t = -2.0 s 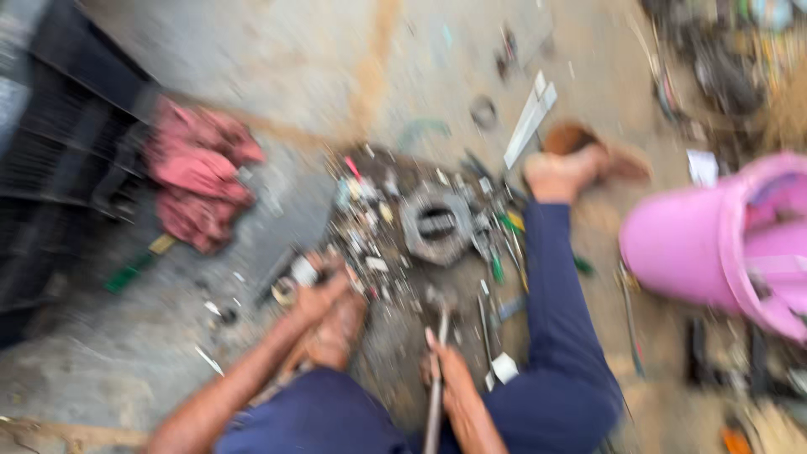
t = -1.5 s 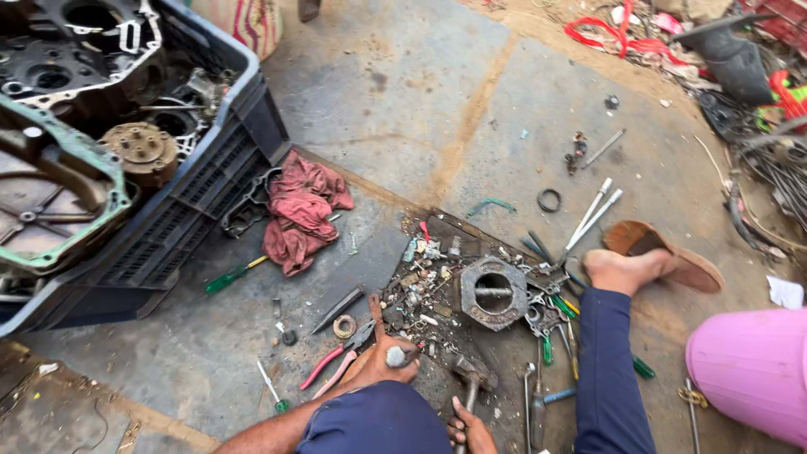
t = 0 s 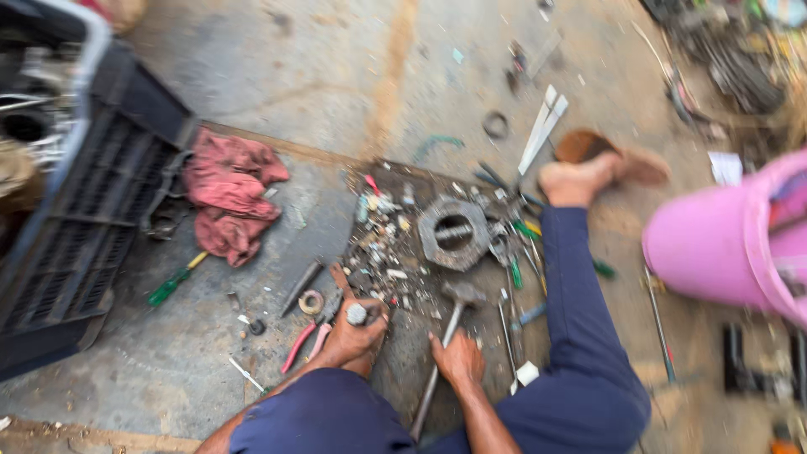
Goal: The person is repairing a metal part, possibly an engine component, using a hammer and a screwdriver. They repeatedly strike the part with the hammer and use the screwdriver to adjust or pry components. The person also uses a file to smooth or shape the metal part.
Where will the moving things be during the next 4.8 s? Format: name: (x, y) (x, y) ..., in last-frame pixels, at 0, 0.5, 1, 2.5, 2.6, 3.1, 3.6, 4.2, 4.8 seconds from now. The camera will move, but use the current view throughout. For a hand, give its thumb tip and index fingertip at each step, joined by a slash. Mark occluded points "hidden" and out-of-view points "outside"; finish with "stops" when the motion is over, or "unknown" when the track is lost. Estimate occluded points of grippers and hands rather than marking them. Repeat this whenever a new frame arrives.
long steel chisel: (359, 314) (347, 330) (339, 328) (333, 318) (331, 320) (333, 323) (337, 324) (333, 323) (331, 320)
small shiny metal fragment: hidden hidden hidden (525, 214) (518, 217) (447, 243) hidden hidden hidden
left hand: (384, 318)/(371, 326) (383, 330)/(361, 341) (379, 328)/(362, 339) (373, 323)/(357, 336) stops
right hand: (430, 336)/(454, 341) (450, 332)/(474, 334) (491, 290)/(518, 277) (528, 222)/(534, 209) (520, 226)/(527, 213) (450, 254)/(453, 231) (441, 221)/(447, 203) (508, 205)/(511, 195) (505, 209)/(508, 204)

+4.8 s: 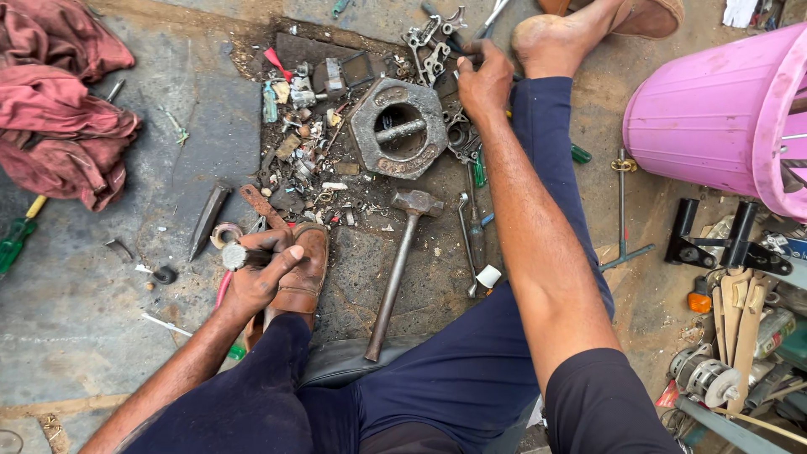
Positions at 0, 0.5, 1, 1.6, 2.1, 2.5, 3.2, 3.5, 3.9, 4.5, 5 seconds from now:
long steel chisel: (237, 256) (240, 256) (245, 256) (255, 246) (250, 244) (247, 240) (250, 239) (251, 239) (264, 211) (244, 165) (251, 171)
broken aluminium engine casing piece: (432, 45) (432, 45) (439, 48) (461, 152) (430, 176) (431, 176) (432, 186) (423, 185) (412, 177) (400, 196) (392, 192)
left hand: (301, 249)/(271, 267) (303, 249)/(271, 266) (304, 250)/(274, 267) (304, 248)/(280, 265) (301, 244)/(278, 260) (300, 243)/(276, 258) (301, 241)/(279, 257) (301, 241)/(279, 257) (299, 219)/(287, 225) (257, 178)/(236, 174) (258, 188)/(239, 176)
right hand: (464, 60)/(468, 52) (470, 41)/(440, 12) (470, 46)/(461, 15) (483, 162)/(471, 159) (454, 183)/(439, 189) (451, 188)/(428, 190) (445, 205)/(426, 204) (439, 206)/(416, 203) (436, 204)/(418, 208) (423, 222)/(406, 208) (400, 227)/(417, 188)

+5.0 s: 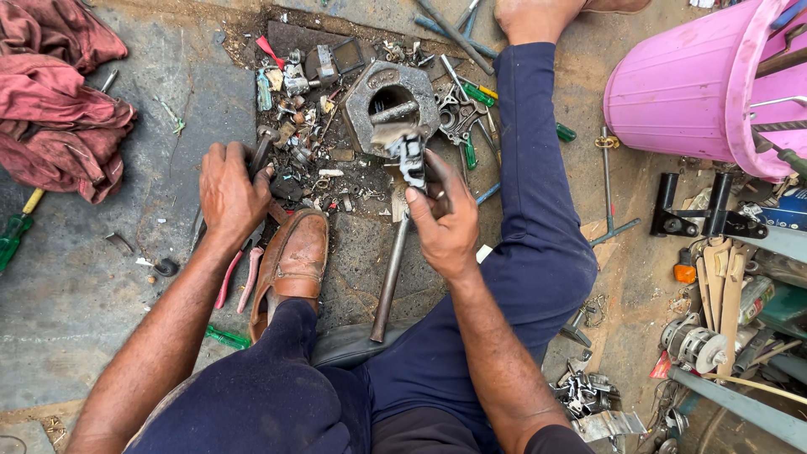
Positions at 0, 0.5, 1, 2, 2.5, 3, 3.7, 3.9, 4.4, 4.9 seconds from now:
long steel chisel: (258, 154) (253, 155) (234, 201) stops
broken aluminium engine casing piece: (405, 154) (399, 161) (401, 172) (380, 181) (373, 187) (367, 183) (391, 156) (353, 119) (503, 246) (627, 381)
flat square metal block with T-handle and cord: (574, 333) (574, 333) (574, 333) (574, 333) (574, 333) (574, 333) (574, 333) (574, 333) (559, 322) (581, 340)
left hand: (265, 172)/(246, 161) (256, 175)/(237, 162) (377, 237)/(327, 129) (379, 259)/(346, 140) (367, 264)/(336, 143) (334, 253)/(370, 169) (343, 223)/(357, 165) (369, 218)/(364, 142) (529, 333)/(517, 205) outside/(598, 299)
right hand: (411, 193)/(425, 155) (406, 193)/(427, 154) (410, 198)/(397, 173) (392, 214)/(400, 175) (384, 233)/(404, 185) (615, 254)/(636, 241) (532, 323)/(541, 320) (531, 340)/(543, 343) (559, 293)/(569, 298) (578, 301)/(582, 297)

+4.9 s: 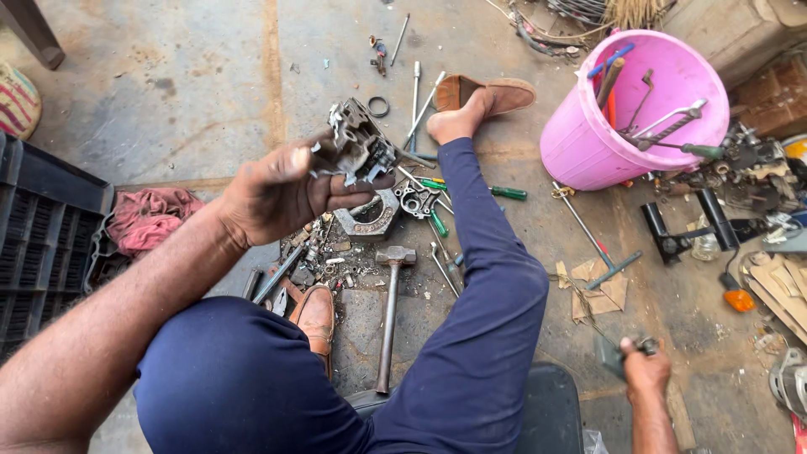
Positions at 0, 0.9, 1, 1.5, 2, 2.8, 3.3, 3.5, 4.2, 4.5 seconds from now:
broken aluminium engine casing piece: (354, 144) (390, 189) (388, 210) (398, 235) (383, 233) (385, 229) (378, 233) (381, 231) (390, 225) (387, 231)
flat square metal block with T-handle and cord: (618, 356) (443, 237) (435, 246) (437, 263) (444, 250) (430, 240) (441, 223) (444, 224) (456, 238) (457, 245)
left hand: (300, 159)/(357, 135) (330, 251)/(397, 161) (332, 281)/(403, 164) (352, 318)/(403, 179) (354, 297)/(385, 178) (360, 293)/(377, 182) (343, 290)/(387, 191) (342, 300)/(389, 194) (351, 285)/(396, 205) (327, 259)/(394, 220)
right hand: (623, 334)/(629, 332) (482, 250)/(500, 243) (479, 261)/(495, 251) (485, 273)/(499, 264) (473, 262)/(488, 261) (441, 250)/(446, 243) (455, 224)/(463, 213) (485, 203)/(491, 191) (504, 231)/(509, 219) (500, 234)/(506, 221)

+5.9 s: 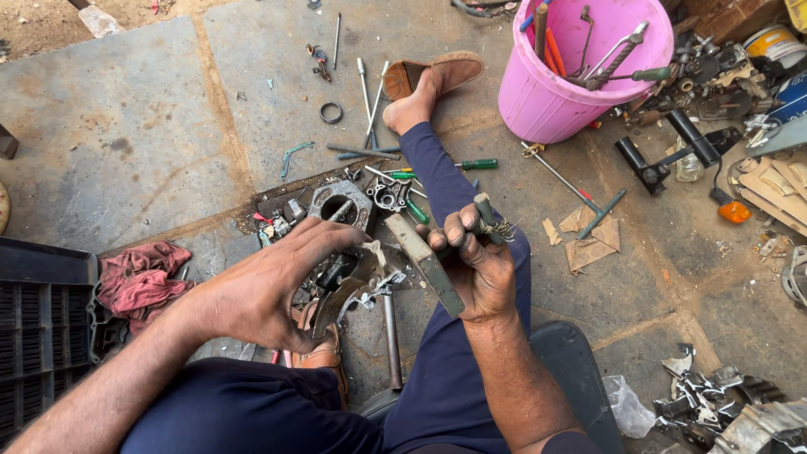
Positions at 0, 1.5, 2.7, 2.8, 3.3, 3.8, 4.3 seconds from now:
broken aluminium engine casing piece: (349, 280) (368, 287) (307, 252) (298, 278) (298, 281) (298, 284) (304, 294)
flat square metal block with T-handle and cord: (427, 262) (452, 283) (615, 399) (621, 403) (616, 368) (642, 366) (651, 369)
left hand: (316, 336)/(361, 236) (316, 291)/(356, 292) (299, 293)/(321, 254) (317, 290)/(329, 252) unknown
right hand: (469, 240)/(468, 225) (502, 255)/(497, 237) (634, 377)/(628, 379) (616, 367)/(614, 374) (611, 340)/(618, 338) (624, 347)/(633, 342) (630, 343)/(633, 329)

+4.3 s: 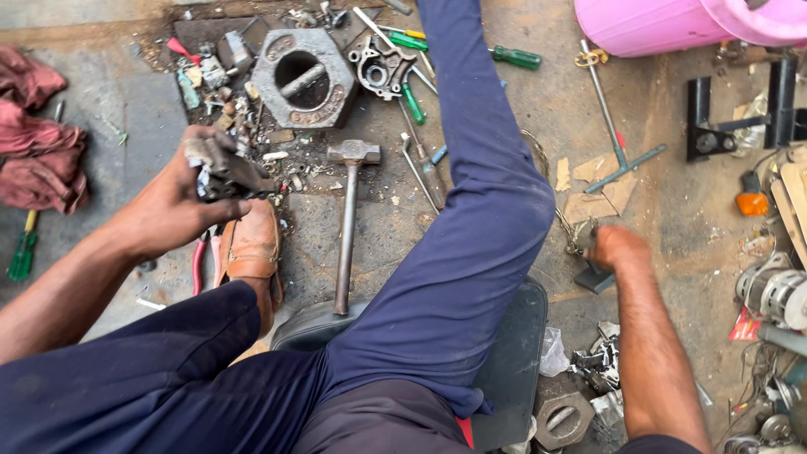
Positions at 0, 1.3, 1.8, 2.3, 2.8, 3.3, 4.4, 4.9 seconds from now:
broken aluminium engine casing piece: (224, 170) (196, 192) (239, 206) (246, 208) (227, 207) (228, 205) (223, 217) (229, 226)
small green and yellow screwdriver: (412, 102) hidden hidden (356, 163) (286, 217) (283, 217) (274, 217) (275, 226)
left hand: (250, 207)/(234, 146) (227, 213)/(195, 164) (262, 227)/(250, 186) (268, 231)/(255, 193) (268, 228)/(242, 188) (266, 221)/(241, 183) (259, 228)/(231, 191) (251, 241)/(235, 203)
right hand: (587, 249)/(595, 235) (373, 75)/(379, 53) (400, 138)/(417, 128) (366, 169)/(358, 163) (291, 231)/(269, 202) (284, 231)/(263, 201) (283, 232)/(262, 206) (292, 241)/(278, 216)

